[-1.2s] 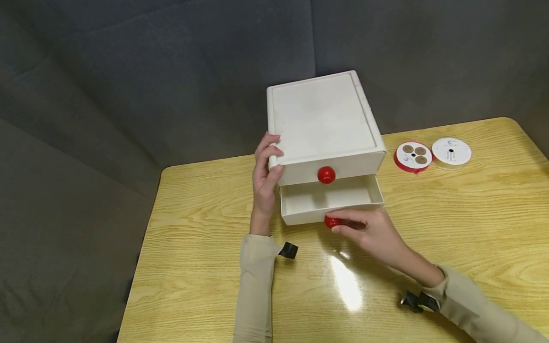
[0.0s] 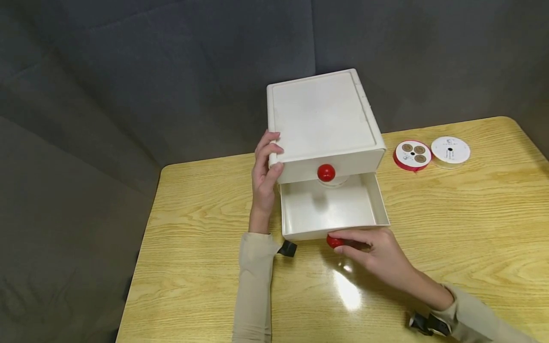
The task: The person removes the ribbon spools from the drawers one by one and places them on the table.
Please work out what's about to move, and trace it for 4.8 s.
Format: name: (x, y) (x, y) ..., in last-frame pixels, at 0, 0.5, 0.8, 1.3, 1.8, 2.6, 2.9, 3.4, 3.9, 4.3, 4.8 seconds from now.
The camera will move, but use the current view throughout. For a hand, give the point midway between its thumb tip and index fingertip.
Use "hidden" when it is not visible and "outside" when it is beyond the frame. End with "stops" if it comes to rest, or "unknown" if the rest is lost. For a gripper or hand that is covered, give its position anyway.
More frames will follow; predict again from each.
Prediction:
white ribbon spool: (333, 180) (333, 180) (333, 180) (333, 180) (333, 180) (333, 180) (331, 183) (327, 190) (323, 195) (322, 199) (321, 205)
right hand: (331, 239) (331, 241) (333, 243) (334, 251) (346, 235) (327, 193) (330, 194) (326, 200) (324, 202) (324, 205) (327, 211)

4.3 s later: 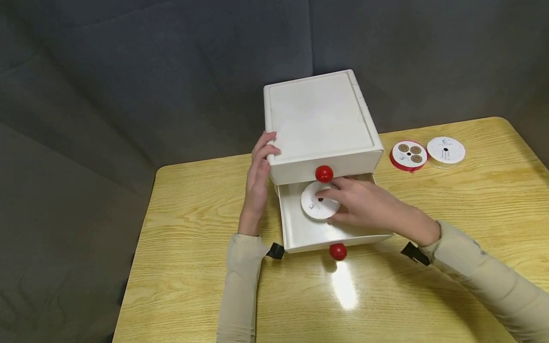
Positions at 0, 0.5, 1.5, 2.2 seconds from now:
white ribbon spool: (320, 200) (319, 206) (320, 214) (344, 202)
right hand: (322, 206) (325, 211) (323, 220) (346, 208)

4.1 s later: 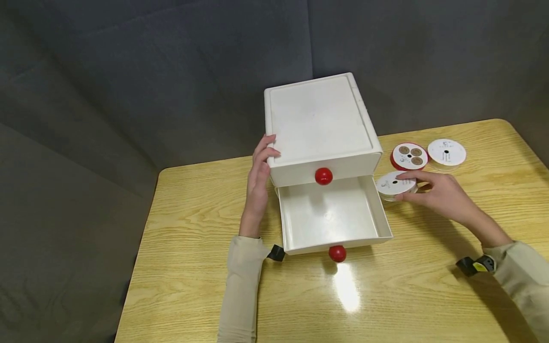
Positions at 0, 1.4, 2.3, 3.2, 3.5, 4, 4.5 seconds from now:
white drawer with red knob: (332, 216) (332, 216) (332, 216) (332, 216) (331, 213) (327, 202) (325, 194)
right hand: (391, 188) (392, 189) (370, 235) (328, 251) (328, 245) (320, 224) (318, 207)

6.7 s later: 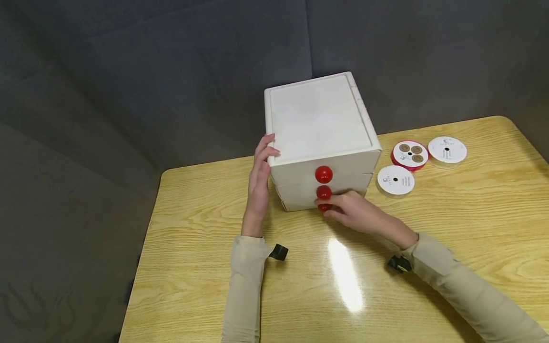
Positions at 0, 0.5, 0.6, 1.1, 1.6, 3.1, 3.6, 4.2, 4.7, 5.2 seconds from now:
white drawer with red knob: (323, 201) (323, 201) (323, 201) (323, 201) (324, 205) (329, 220) stops
right hand: (319, 207) (319, 207) (320, 207) (319, 207) (320, 213) (325, 242) (326, 246) (327, 250) (331, 245) (340, 217)

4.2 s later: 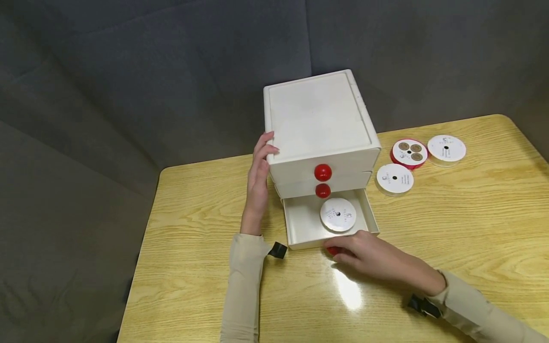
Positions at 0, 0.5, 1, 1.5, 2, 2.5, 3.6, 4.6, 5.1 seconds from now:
white ribbon spool: (338, 214) (338, 214) (338, 214) (338, 217) (337, 217) (335, 216) (324, 211) (326, 216) (346, 214)
right hand: (326, 249) (330, 244) (339, 215) (337, 219) (334, 225) (332, 226) (320, 215) (324, 219) (342, 216)

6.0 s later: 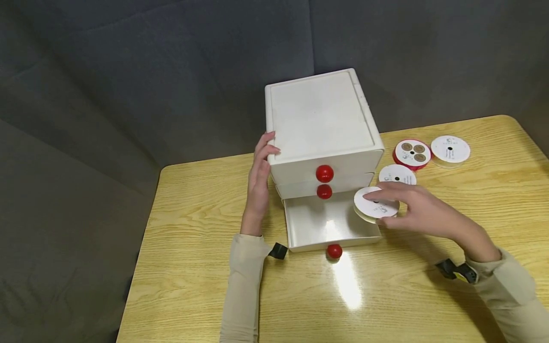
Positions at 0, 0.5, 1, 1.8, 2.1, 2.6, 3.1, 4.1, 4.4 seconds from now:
white ribbon spool: (377, 204) (395, 193) (415, 176) (435, 180) (437, 184) stops
right hand: (369, 209) (386, 198) (404, 183) (422, 184) (424, 186) (421, 183) (401, 192) (334, 251) (328, 250)

